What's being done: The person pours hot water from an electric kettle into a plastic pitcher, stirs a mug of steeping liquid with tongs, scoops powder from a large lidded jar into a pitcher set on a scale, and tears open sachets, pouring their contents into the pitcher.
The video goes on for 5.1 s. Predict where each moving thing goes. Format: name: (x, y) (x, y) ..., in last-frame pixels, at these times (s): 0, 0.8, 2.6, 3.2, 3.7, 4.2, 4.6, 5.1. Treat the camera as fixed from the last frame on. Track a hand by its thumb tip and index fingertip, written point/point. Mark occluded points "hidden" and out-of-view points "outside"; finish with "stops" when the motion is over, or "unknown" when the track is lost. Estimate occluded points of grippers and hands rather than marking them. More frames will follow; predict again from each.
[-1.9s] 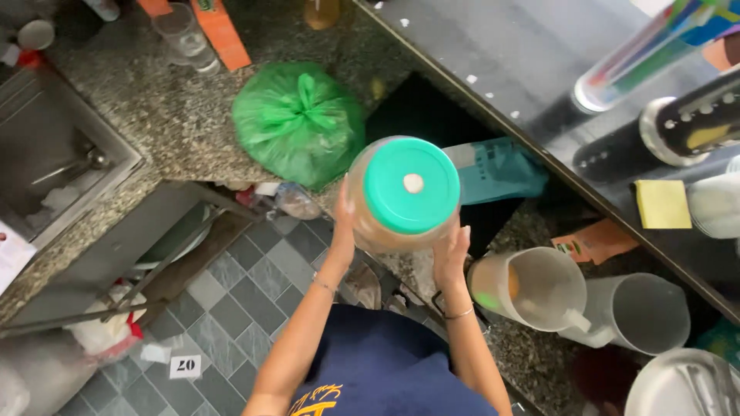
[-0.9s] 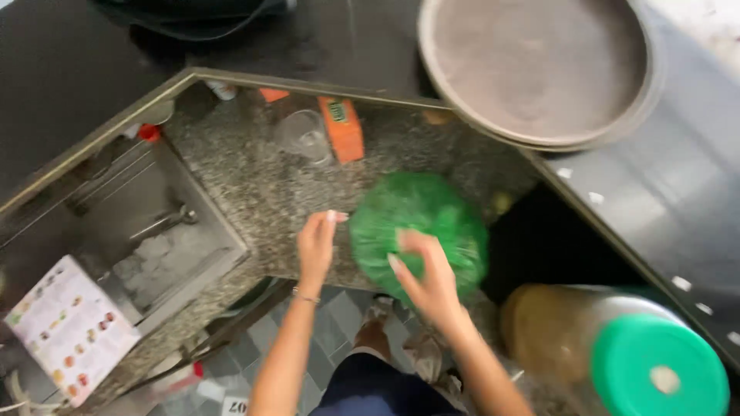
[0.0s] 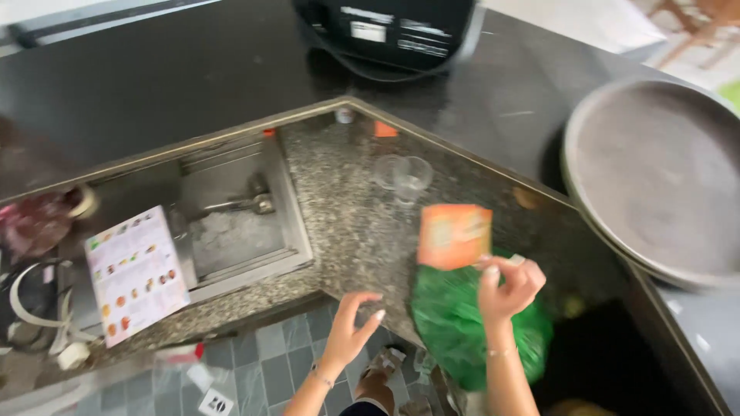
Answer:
closed orange Cozy tea box: (454, 236) (432, 190) (435, 198) stops
open orange sachet box with white flaps: (385, 129) (385, 129) hidden hidden (340, 129) (321, 181) (426, 410) outside
left hand: (384, 314)/(376, 294) (427, 230)/(403, 212) (377, 118)/(372, 111) (388, 119)/(382, 115) (339, 137)/(340, 134) (300, 191)/(298, 193) (394, 391)/(389, 380) outside
right hand: (488, 259)/(511, 253) outside (417, 361)/(414, 355) unknown

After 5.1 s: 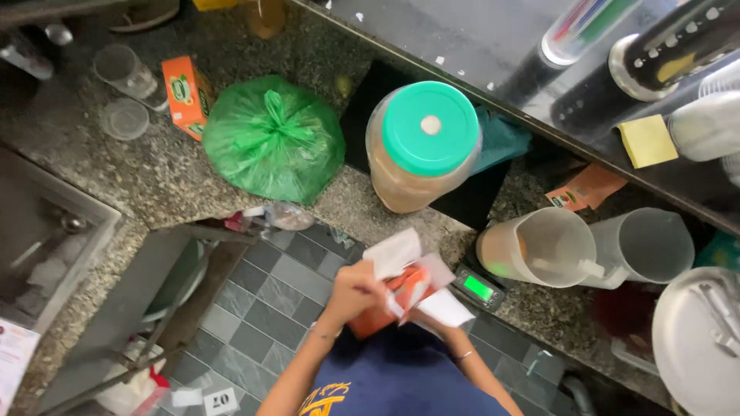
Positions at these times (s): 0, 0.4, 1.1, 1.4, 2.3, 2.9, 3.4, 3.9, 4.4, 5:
open orange sachet box with white flaps: (397, 294) (434, 258) (433, 244) (437, 249) (435, 251) (431, 251) (451, 242) stops
orange sachets: hidden hidden hidden hidden hidden hidden (476, 289) (517, 324) (577, 350) (562, 369)
left hand: (387, 301)/(381, 293) (417, 277)/(405, 246) (424, 272)/(403, 246) (424, 278)/(405, 247) (433, 277)/(408, 251) (429, 271)/(404, 247) (487, 314)/(485, 254) (514, 343)/(519, 341) (470, 287)/(484, 277) (548, 385)/(559, 369)
right hand: (398, 318)/(408, 270) (435, 275)/(457, 245) (442, 267)/(443, 252) (453, 268)/(446, 275) (428, 251)/(435, 237) (444, 246)/(443, 241) (493, 303)/(497, 295) (547, 321)/(558, 335) (637, 379)/(616, 381) (579, 384)/(593, 392)

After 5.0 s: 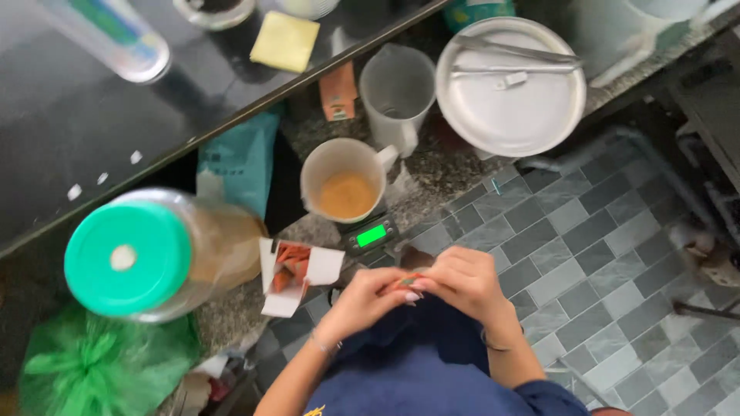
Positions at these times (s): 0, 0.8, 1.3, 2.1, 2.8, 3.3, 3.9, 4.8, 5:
orange sachets: (407, 282) (493, 231) (459, 224) (431, 215) (421, 193) (418, 203) (407, 219) (274, 294) (274, 296)
brass-handled scissors: hidden (576, 111) (578, 152) (580, 216) (483, 215) (471, 213) (451, 219) (342, 268) (341, 268)
left hand: (415, 299)/(417, 273) (503, 216)/(508, 217) (456, 204)/(460, 202) (424, 204)/(432, 194) (421, 193)/(426, 204) (421, 206)/(421, 213) (406, 224)/(408, 227) (285, 282)/(297, 286) (280, 281)/(294, 282)
right hand: (417, 287)/(429, 282) (601, 125)/(589, 133) (537, 129)/(548, 116) (543, 223)/(555, 216) (482, 227)/(479, 209) (472, 226)/(473, 209) (457, 235)/(452, 215) (352, 283)/(362, 272) (348, 282)/(364, 275)

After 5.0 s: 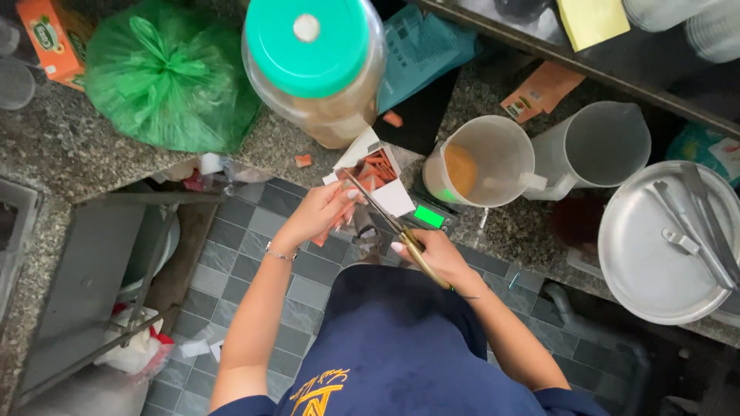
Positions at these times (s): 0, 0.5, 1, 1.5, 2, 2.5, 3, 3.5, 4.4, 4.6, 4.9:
orange sachets: (338, 199) (396, 201) (481, 198) (527, 188) (519, 165) (500, 148) (492, 155) (503, 160) (494, 166) (496, 164) (497, 160)
brass-handled scissors: (399, 231) (505, 281) (514, 216) (519, 222) (525, 230) stops
left hand: (354, 193)/(360, 205) (415, 207)/(419, 190) (511, 193)/(506, 170) (547, 201)/(522, 152) (499, 179)/(504, 155) (490, 163)/(492, 141) (483, 168)/(487, 149) (488, 167)/(499, 147) (483, 157)/(490, 144) (490, 159)/(497, 145) (507, 170)/(512, 145)
right hand: (396, 247)/(407, 253) (491, 289)/(511, 286) (509, 232)/(513, 224) (525, 221)/(531, 198) (520, 175)/(527, 143) (496, 160)/(508, 133) (492, 165)/(502, 142) (511, 162)/(516, 145) (507, 163)/(511, 155) (505, 162)/(508, 151) (501, 164)/(511, 146)

